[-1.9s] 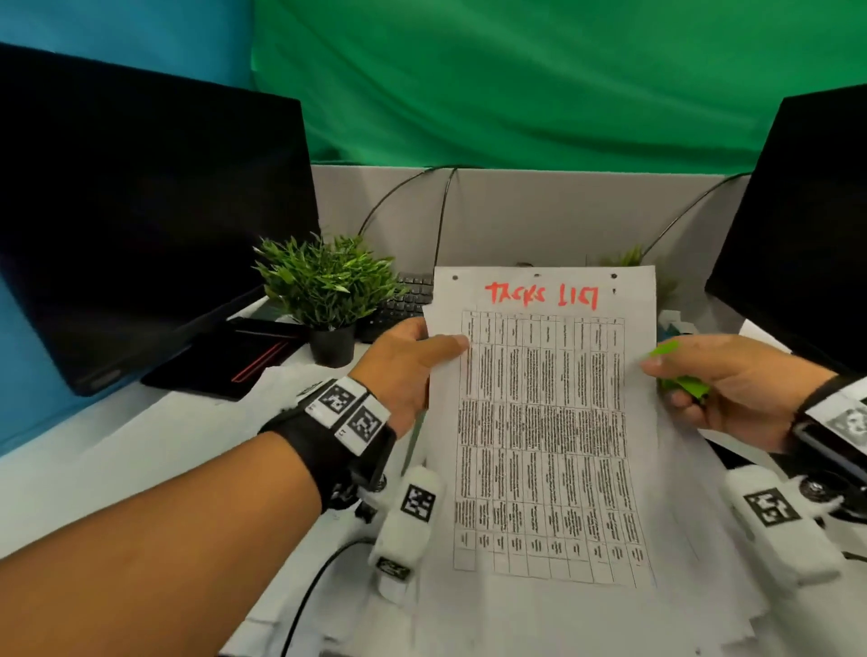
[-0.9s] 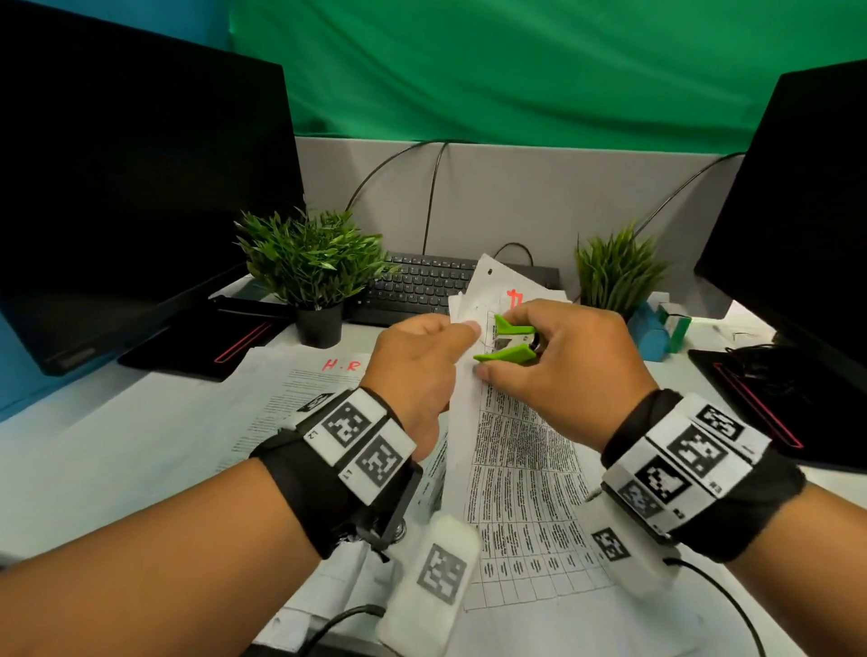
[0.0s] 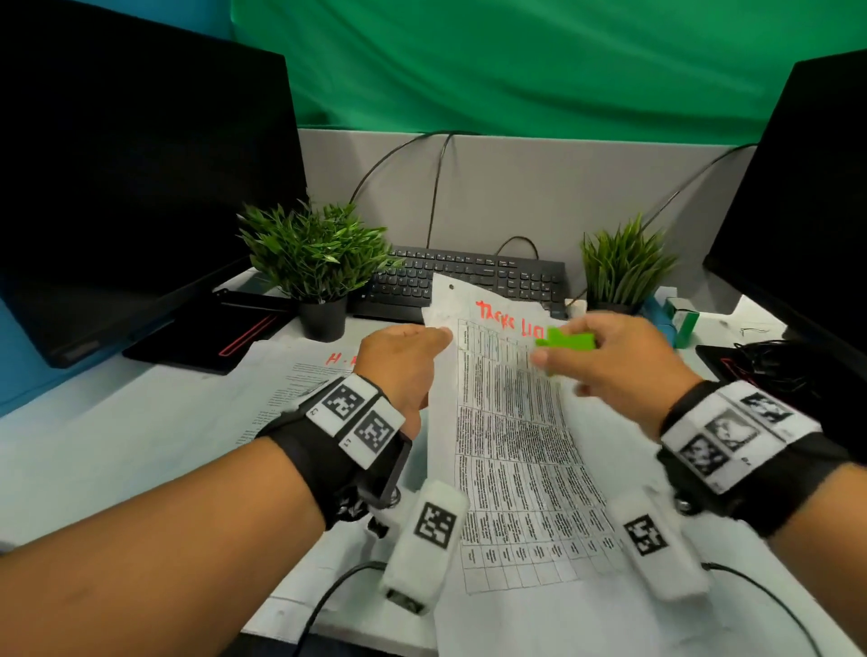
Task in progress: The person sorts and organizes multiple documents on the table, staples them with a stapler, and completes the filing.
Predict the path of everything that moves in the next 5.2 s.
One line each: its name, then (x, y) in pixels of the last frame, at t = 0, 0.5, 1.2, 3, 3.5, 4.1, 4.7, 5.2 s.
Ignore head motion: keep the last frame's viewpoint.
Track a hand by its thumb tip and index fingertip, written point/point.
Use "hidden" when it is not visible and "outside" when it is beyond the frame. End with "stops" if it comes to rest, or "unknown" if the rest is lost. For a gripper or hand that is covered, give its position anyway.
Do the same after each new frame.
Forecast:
paper packet headed "Tasks List" in red: (515, 440) (504, 452) (502, 443) (480, 458) (480, 458) (475, 461) (425, 355) (430, 268)
green staple remover: (568, 340) (588, 382) (615, 436) (615, 436) (615, 436) (615, 436) (622, 446) (709, 435)
left hand: (456, 328)/(453, 340) (469, 347)/(466, 361) (460, 341)/(447, 273) unknown
right hand: (526, 358)/(551, 343) (475, 355)/(483, 354) (513, 353)/(517, 358) unknown

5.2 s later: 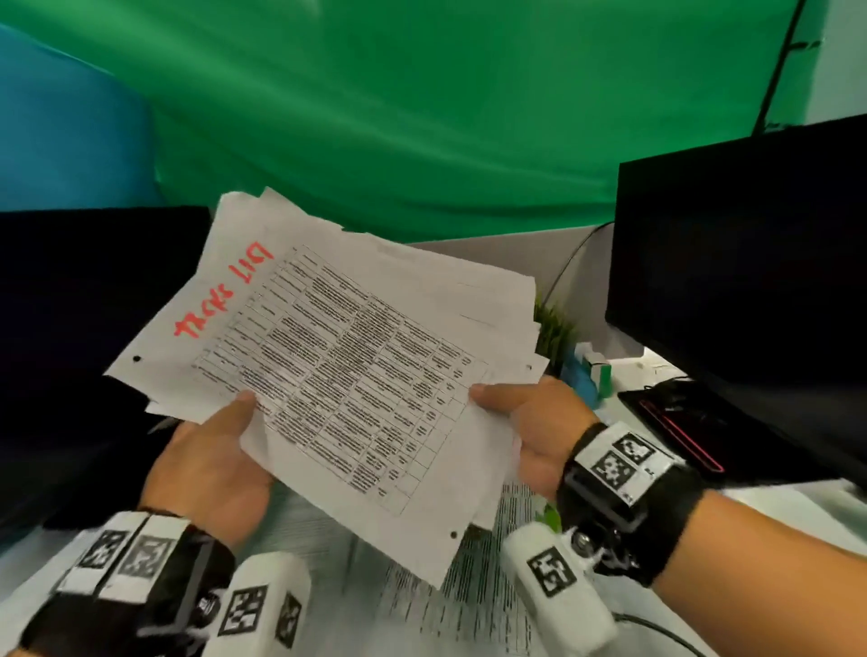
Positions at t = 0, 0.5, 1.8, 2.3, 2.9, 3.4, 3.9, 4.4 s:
paper packet headed "Tasks List" in red: (355, 379) (399, 407) (407, 458) (424, 512) (410, 488) (415, 486) (439, 501) (409, 505)
green staple remover: (550, 517) (550, 517) (582, 482) (462, 505) (431, 536) (430, 538) (529, 541) (530, 543)
left hand: (260, 419)/(261, 419) (353, 361)/(338, 323) (307, 516)/(324, 519) (388, 556)/(396, 551) (398, 548)/(401, 529) (402, 545)/(397, 528) (381, 530)/(374, 519) (387, 523)/(366, 489)
right hand: (451, 388)/(464, 381) (480, 292)/(478, 281) (578, 498)/(576, 488) (441, 554)/(436, 503) (405, 574)/(405, 535) (408, 568)/(409, 541) (487, 530)/(493, 479) (415, 515)/(418, 529)

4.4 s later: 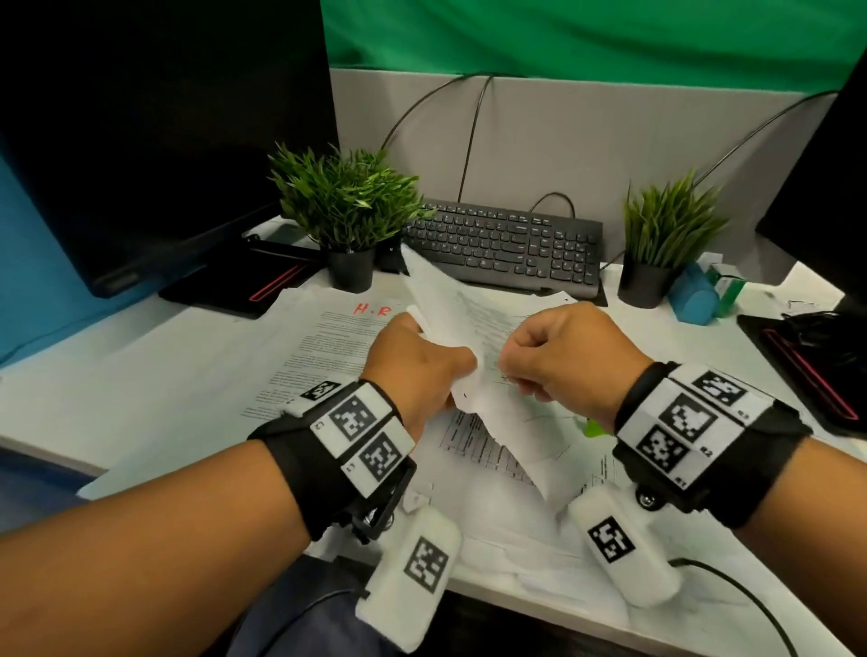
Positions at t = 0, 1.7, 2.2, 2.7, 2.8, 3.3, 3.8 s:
paper packet headed "Tasks List" in red: (490, 359) hidden hidden hidden (496, 354) (455, 393) (471, 309)

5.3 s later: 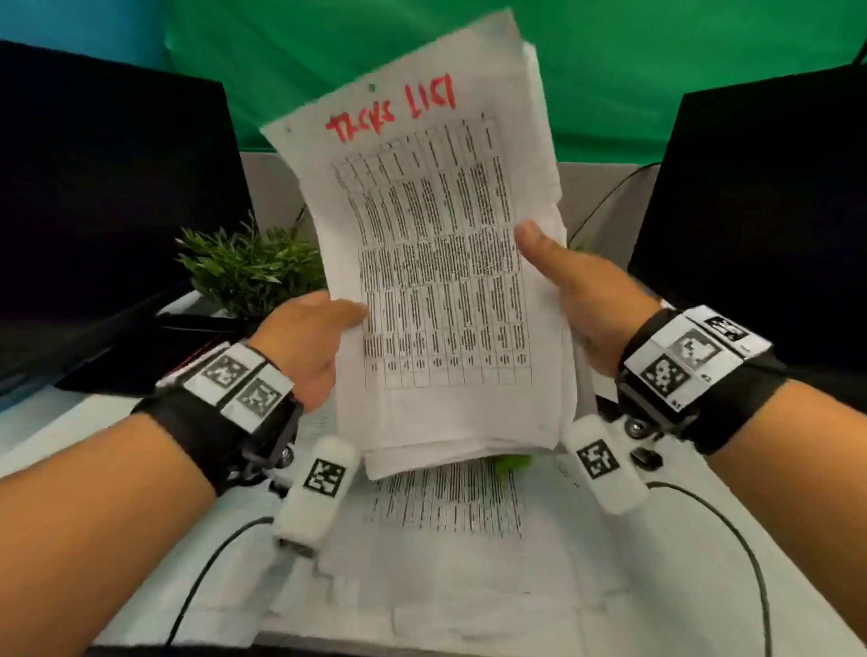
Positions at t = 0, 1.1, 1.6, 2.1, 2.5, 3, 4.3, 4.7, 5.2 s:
paper packet headed "Tasks List" in red: (433, 264) (460, 300) (453, 267) (451, 299) (437, 213) (451, 261) (461, 301) (460, 259) (344, 319)
left hand: (362, 312)/(373, 307) (373, 282)/(390, 284) (366, 229)/(367, 245) (390, 237)/(381, 201) (383, 270)/(397, 258) (382, 251)/(373, 274) (380, 311)/(386, 319) (436, 203)/(431, 96) (339, 251)/(332, 224)
right hand: (501, 239)/(491, 268) (504, 302)/(512, 279) (527, 256)/(553, 224) (506, 267)/(524, 267) (516, 276)/(513, 268) (511, 292)/(511, 276) (495, 352)/(499, 336) (500, 249)/(497, 251) (589, 411)/(619, 394)

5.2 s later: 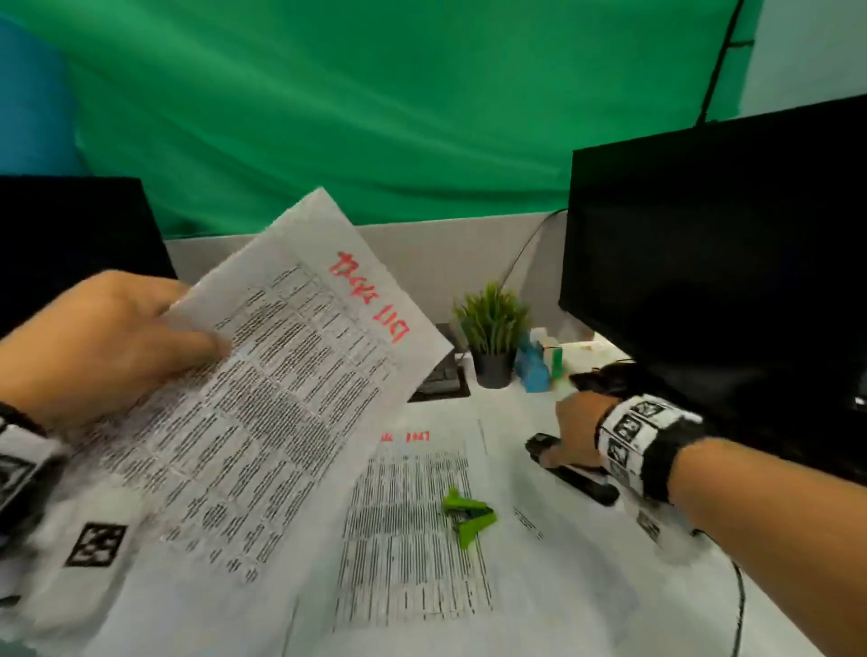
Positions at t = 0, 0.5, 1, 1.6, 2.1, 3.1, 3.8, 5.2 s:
paper packet headed "Tasks List" in red: (264, 420) (302, 445) (326, 461) (235, 432) (125, 613) (86, 593) stops
paper packet headed "Task List" in red: (413, 528) (413, 528) (413, 528) (413, 528) (413, 528) (392, 528) (367, 462) (381, 524)
green staple remover: (467, 516) (467, 516) (467, 516) (467, 516) (467, 516) (501, 444) (478, 384) (369, 413)
black stapler: (573, 470) (562, 303) (507, 260) (541, 358) (575, 462) hidden (563, 458) (563, 458)
left hand: (258, 344)/(248, 319) (276, 377)/(289, 375) (309, 378)/(309, 389) (189, 384)/(195, 358) (85, 544)/(63, 555) (333, 478)/(332, 482) (310, 416)/(317, 401) (349, 404)/(370, 409)
right hand: (539, 453)/(566, 429) (536, 269)/(541, 280) (508, 200)/(497, 246) (519, 358)/(530, 354) (541, 447)/(554, 414) (475, 462)/(484, 440) (486, 422)/(460, 376) (353, 424)/(370, 404)

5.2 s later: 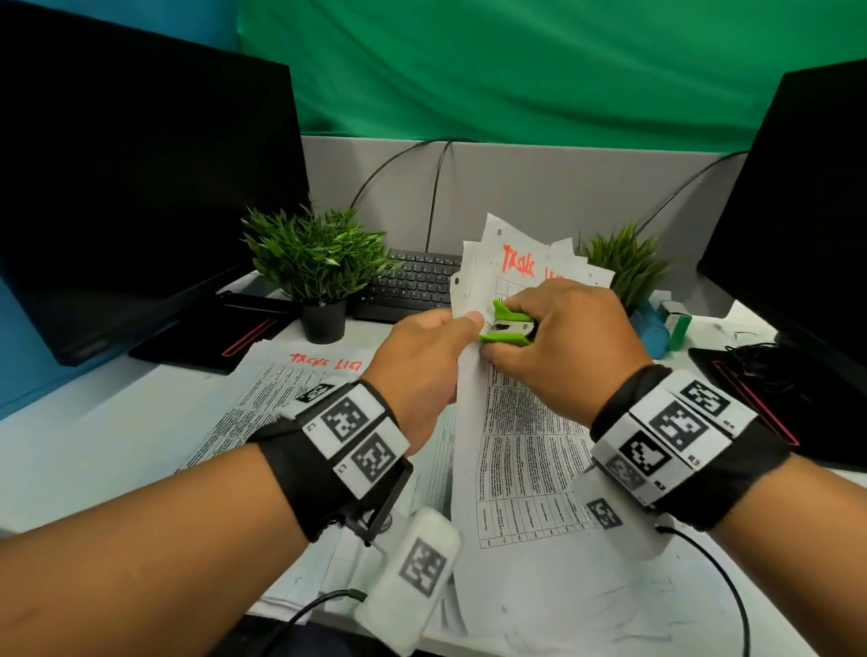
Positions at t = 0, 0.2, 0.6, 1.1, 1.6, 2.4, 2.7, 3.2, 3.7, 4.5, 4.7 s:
paper packet headed "Task List" in red: (528, 427) (523, 428) (471, 426) (488, 433) (484, 433) (503, 424) (505, 426) (505, 384) hidden hidden hidden
green staple remover: (508, 324) (505, 332) (598, 446) (603, 454) (610, 463) stops
left hand: (479, 315)/(495, 326) (481, 317)/(490, 330) (429, 325)/(430, 337) (473, 331)/(461, 359) (472, 339)/(470, 361) (487, 343)/(514, 349) (497, 354)/(499, 360) (446, 268)/(444, 270) unknown
right hand: (480, 335)/(497, 321) (478, 343)/(499, 327) (589, 467)/(611, 441) (473, 341)/(473, 349) (497, 348)/(507, 353) (504, 364)/(511, 367) (504, 362)/(513, 368) (561, 360)/(568, 324) unknown

